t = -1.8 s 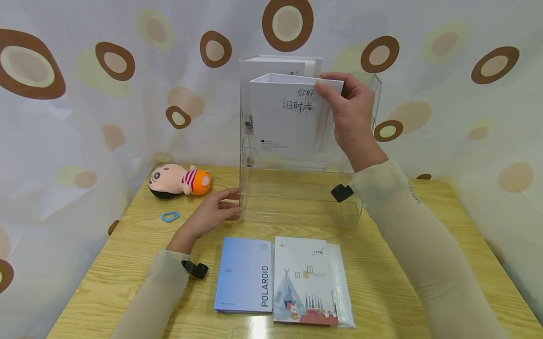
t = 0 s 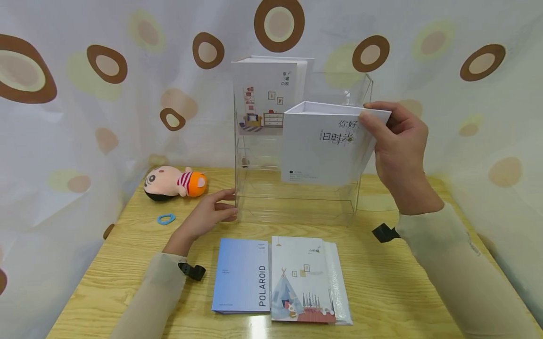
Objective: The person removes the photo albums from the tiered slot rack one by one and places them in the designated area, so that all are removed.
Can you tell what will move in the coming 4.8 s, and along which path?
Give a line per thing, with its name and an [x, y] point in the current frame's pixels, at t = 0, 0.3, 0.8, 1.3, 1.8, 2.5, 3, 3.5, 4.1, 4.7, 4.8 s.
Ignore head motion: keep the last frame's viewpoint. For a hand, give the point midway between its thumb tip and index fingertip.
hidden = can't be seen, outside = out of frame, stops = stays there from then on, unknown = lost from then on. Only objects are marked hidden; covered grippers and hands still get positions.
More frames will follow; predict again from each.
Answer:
white photo album with black Chinese lettering: [326, 148] [338, 162] [360, 198] [383, 231] [391, 259] [392, 272] [385, 278] [379, 280] [374, 284] stops
right hand: [364, 112] [375, 127] [395, 163] [412, 193] [415, 215] [408, 227] [393, 229] [382, 234] [378, 237] stops

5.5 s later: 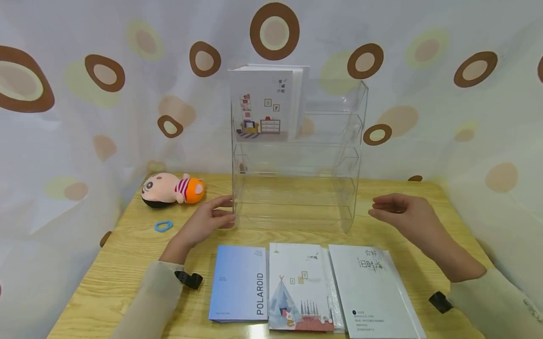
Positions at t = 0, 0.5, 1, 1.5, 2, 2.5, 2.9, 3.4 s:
right hand: [372, 205] [356, 163] [336, 135] [322, 101] [307, 81] [293, 76] [288, 76] [288, 75]

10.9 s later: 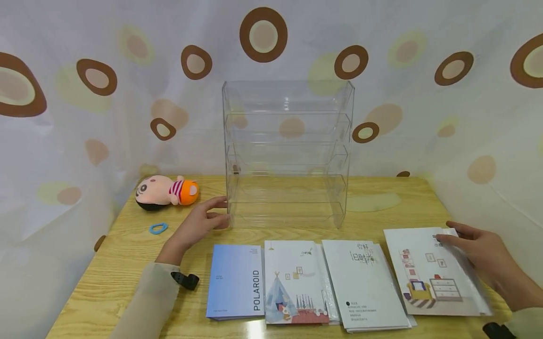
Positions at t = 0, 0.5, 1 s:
white photo album with living room illustration: [433, 271] [428, 278] [425, 279]
right hand: [444, 224] [434, 233] [432, 236]

